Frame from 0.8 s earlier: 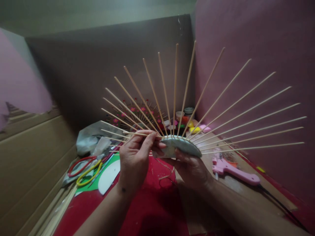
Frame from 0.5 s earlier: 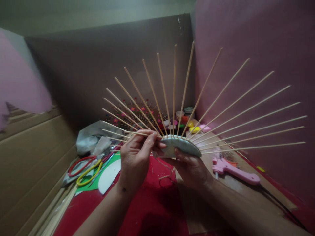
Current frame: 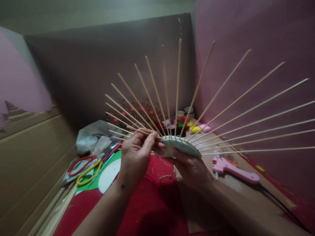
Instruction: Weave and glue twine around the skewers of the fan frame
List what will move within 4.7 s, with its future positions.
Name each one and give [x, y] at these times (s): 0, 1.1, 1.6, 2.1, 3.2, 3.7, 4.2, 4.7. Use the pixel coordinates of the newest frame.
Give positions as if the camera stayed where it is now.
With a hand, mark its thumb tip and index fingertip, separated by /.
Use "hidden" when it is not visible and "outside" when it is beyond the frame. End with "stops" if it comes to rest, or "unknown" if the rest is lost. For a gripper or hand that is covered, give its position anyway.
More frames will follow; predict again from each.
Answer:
thin twine: [167, 176] [166, 176] [166, 176] [167, 176] [160, 177] stops
right hand: [173, 150]/[166, 142] [177, 147]/[171, 143] [177, 147]/[170, 142] [176, 148]/[171, 142] [179, 145]/[173, 139] [178, 146]/[172, 139] [176, 148]/[169, 141] [177, 146]/[172, 139]

